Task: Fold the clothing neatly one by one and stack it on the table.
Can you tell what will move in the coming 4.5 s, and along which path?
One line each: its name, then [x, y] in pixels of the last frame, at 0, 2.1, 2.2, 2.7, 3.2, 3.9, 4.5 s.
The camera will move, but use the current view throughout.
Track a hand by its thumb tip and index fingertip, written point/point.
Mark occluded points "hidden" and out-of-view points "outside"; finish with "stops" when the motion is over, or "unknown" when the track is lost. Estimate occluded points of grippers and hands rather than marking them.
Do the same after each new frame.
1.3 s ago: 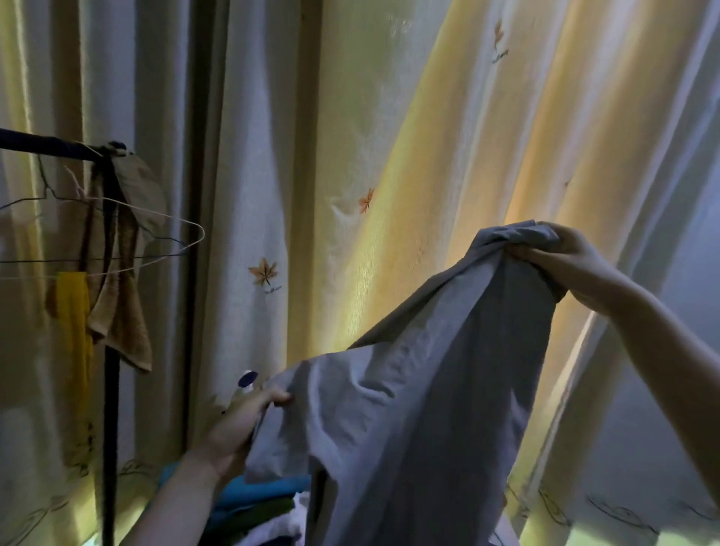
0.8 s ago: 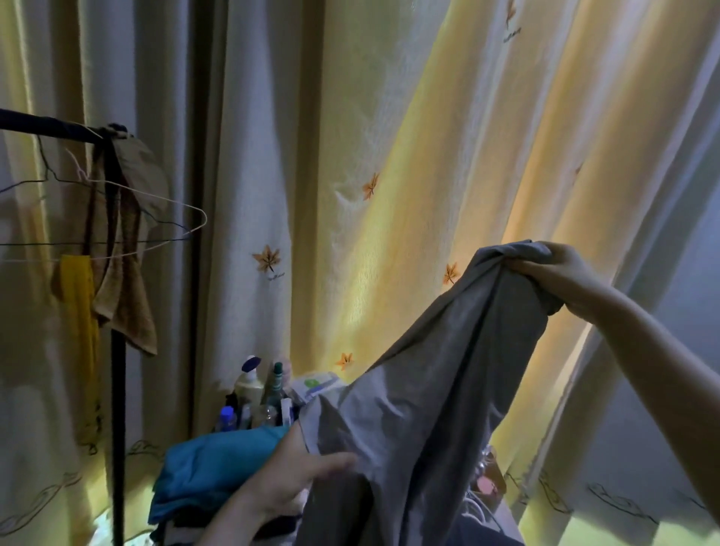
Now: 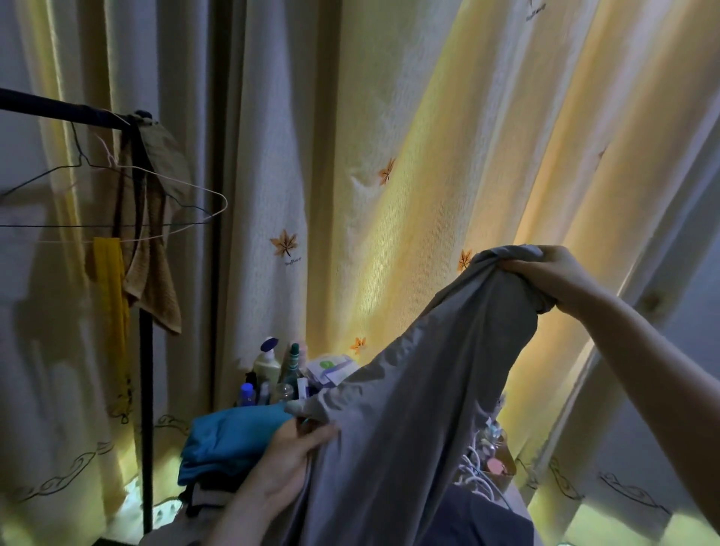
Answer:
gray shirt: [405, 422] outside outside outside outside outside outside
left hand: [334, 428]/[330, 410] outside outside outside [263, 544]/outside outside/[266, 526] outside/[383, 534]
right hand: [498, 259]/[500, 261] [447, 521]/[418, 507] [377, 544]/[345, 524] outside outside outside outside

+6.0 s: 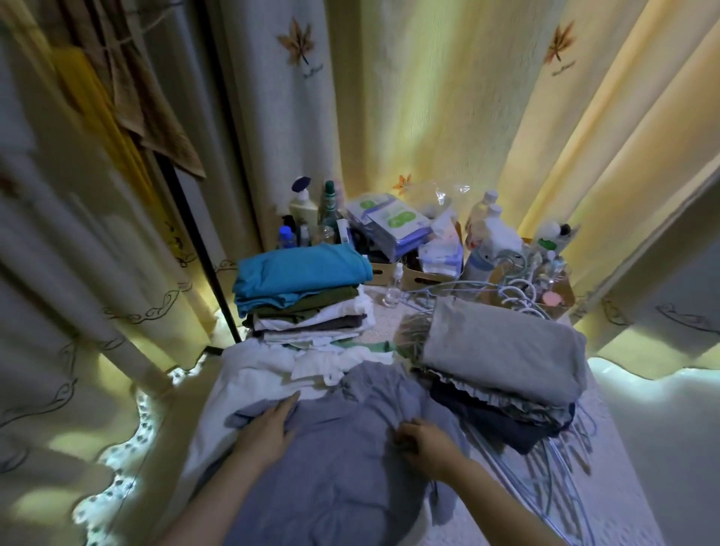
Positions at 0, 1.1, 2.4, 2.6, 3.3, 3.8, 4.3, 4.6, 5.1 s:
purple-gray T-shirt: [338, 467] [324, 466] [348, 442] [358, 464] [356, 475] [325, 383] [437, 208] [416, 219] [489, 193]
left hand: [297, 421]/[295, 389] [313, 381]/[305, 368] [318, 346]/[315, 351] [365, 371]/[359, 378] [357, 400]/[354, 392] [349, 284]/[355, 264] [366, 108]/[379, 122] [404, 53]/[401, 96] [404, 202]/[401, 201]
right hand: [402, 443]/[397, 435] [394, 420]/[410, 425] [411, 374]/[424, 392] [365, 377]/[370, 387] [360, 390]/[374, 391] [353, 276]/[344, 271] [375, 23]/[405, 25] outside outside

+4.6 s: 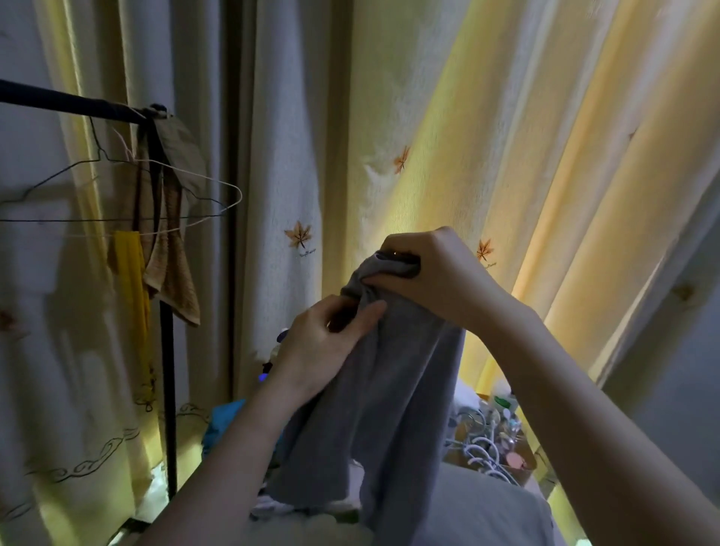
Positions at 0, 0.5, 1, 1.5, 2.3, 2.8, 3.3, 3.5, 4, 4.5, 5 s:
purple-gray T-shirt: [382, 400] [423, 391] [435, 385] [405, 410] [238, 431] [302, 524] outside outside outside outside outside
left hand: [377, 304]/[374, 311] [375, 377]/[373, 374] [308, 331]/[305, 315] [318, 380]/[355, 400] [185, 397]/[182, 372] outside unknown
right hand: [370, 271]/[390, 268] [408, 260]/[418, 258] [483, 273]/[482, 278] [484, 251]/[480, 269] [359, 291]/[358, 278] [410, 412]/[396, 401] outside outside outside outside outside

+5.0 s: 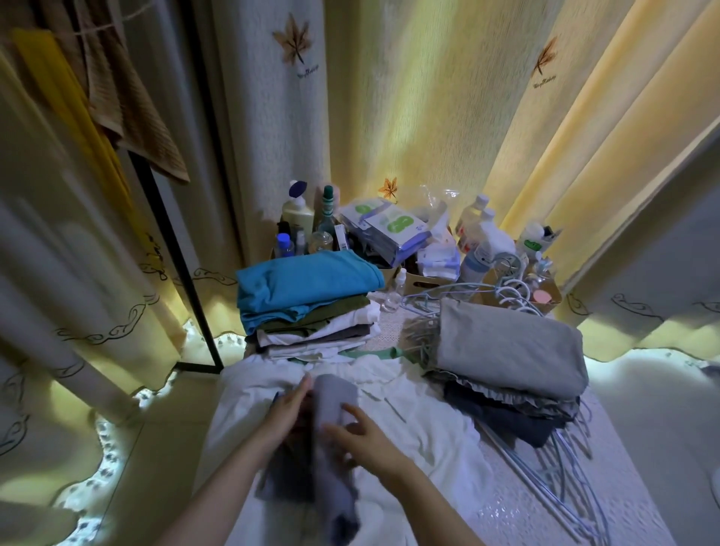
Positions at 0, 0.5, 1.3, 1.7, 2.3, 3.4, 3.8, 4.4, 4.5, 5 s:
purple-gray T-shirt: [321, 456] [296, 452] [576, 319] [565, 337] [577, 348] stops
white collared shirt: [399, 428] [399, 428] [399, 428] [399, 428] [406, 462] [479, 458] [569, 460] [636, 203] [660, 187] outside
left hand: [315, 378]/[323, 392] [289, 411]/[281, 391] [481, 311]/[460, 297] [424, 380]/[432, 371] [329, 406]/[322, 390] [356, 393]/[339, 388] [370, 338]/[384, 331] outside outside [460, 33]/[475, 57]
right hand: [326, 428]/[338, 412] [303, 474]/[315, 473] [562, 325]/[563, 301] [561, 349]/[556, 340] [417, 446]/[407, 439] [375, 372]/[384, 358] [422, 417]/[418, 394] [649, 24]/[634, 38] outside/[647, 2] [584, 35]/[550, 52]

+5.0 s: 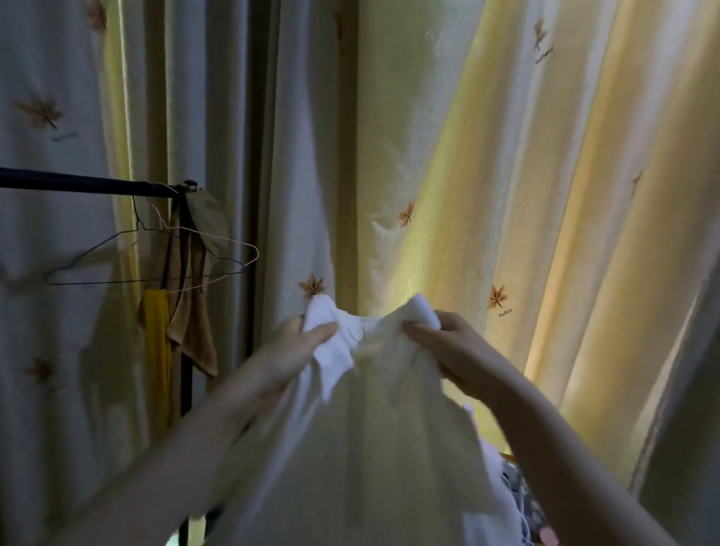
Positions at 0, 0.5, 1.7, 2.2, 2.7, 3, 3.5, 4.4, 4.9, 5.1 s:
white collared shirt: [366, 439] [308, 453] [388, 397] [344, 443] [83, 395] outside outside outside outside outside
left hand: [337, 326]/[347, 336] [357, 331]/[359, 301] [369, 438]/[350, 408] [235, 379]/[243, 385] outside outside/[110, 545] outside outside outside outside
right hand: [403, 329]/[394, 333] [375, 313]/[367, 322] [382, 252]/[421, 255] [419, 305]/[435, 287] [263, 234]/[269, 224] [357, 394]/[330, 382] outside outside outside outside

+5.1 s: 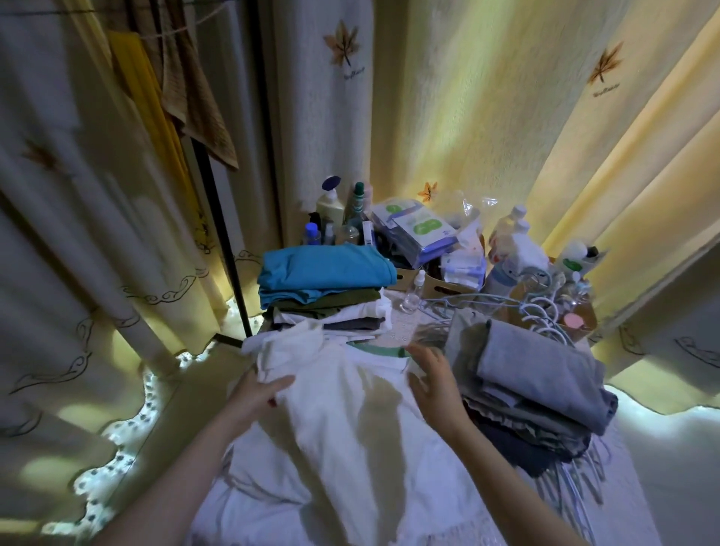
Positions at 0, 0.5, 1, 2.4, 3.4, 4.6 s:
white collared shirt: [338, 433] [346, 437] [297, 436] [499, 402] [545, 364] [545, 364]
white T-shirt with dark red logo: [433, 490] [433, 490] [433, 490] [433, 490] [349, 450] [314, 433]
left hand: [295, 383]/[286, 366] [338, 437]/[352, 401] [313, 353]/[329, 367] [446, 343]/[445, 319] [326, 409]/[345, 387] [290, 303]/[289, 307]
right hand: [413, 377]/[407, 352] [381, 446]/[392, 464] [329, 395]/[344, 364] [583, 406]/[590, 380] [397, 440]/[385, 429] [400, 405]/[415, 398]

